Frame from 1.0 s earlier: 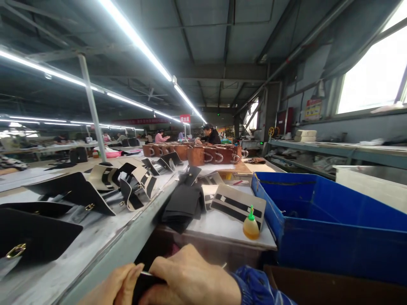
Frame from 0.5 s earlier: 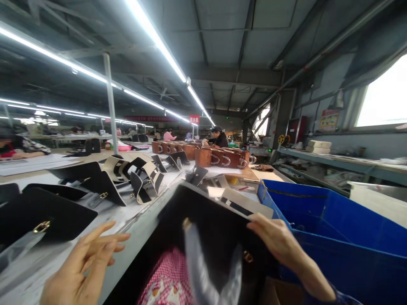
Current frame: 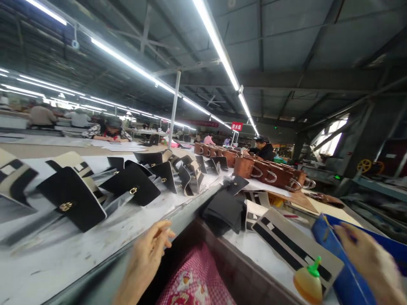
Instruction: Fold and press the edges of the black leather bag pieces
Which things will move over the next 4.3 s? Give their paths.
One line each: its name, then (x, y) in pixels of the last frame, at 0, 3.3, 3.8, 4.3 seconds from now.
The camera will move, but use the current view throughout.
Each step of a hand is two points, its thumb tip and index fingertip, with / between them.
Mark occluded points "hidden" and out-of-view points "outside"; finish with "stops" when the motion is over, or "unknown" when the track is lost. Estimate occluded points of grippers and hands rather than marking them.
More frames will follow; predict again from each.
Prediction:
left hand: (169, 229)/(170, 229) (203, 271)/(214, 261) unknown
right hand: (306, 220)/(301, 232) (217, 282)/(202, 276) (220, 292)/(205, 275) (218, 286)/(200, 272)

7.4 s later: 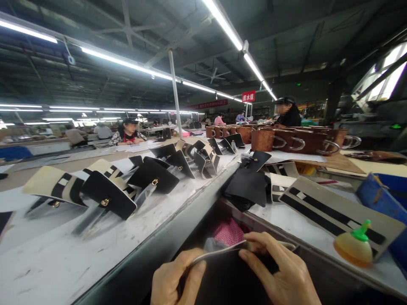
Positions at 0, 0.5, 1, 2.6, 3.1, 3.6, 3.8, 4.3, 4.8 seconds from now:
black leather bag piece with beige backing: (229, 278) (244, 279) (220, 262) (230, 247) (241, 258) (248, 252) (250, 253) stops
right hand: (244, 248)/(245, 238) (244, 245)/(234, 240) (225, 238)/(220, 241) (263, 231)/(258, 243) (272, 219)/(265, 216) (275, 225)/(273, 219) (276, 222)/(274, 214) (275, 218)/(279, 227) (273, 223)/(276, 229)

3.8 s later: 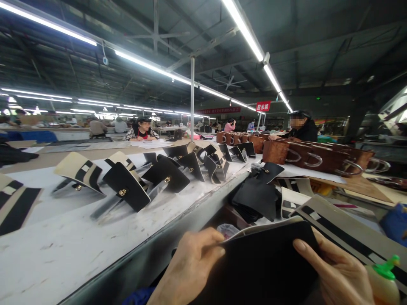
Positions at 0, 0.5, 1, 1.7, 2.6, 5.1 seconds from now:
black leather bag piece with beige backing: (261, 267) (259, 268) (260, 268) (264, 266) (273, 269) (228, 255)
left hand: (219, 246)/(227, 249) (221, 253)/(239, 249) (225, 247)/(235, 254) (231, 243)/(239, 234) (240, 251)/(255, 239) (227, 204)/(226, 226)
right hand: (290, 239)/(288, 231) (291, 235)/(294, 245) (289, 239)/(290, 247) (287, 235)/(284, 234) (295, 238)/(293, 247) (286, 251)/(267, 238)

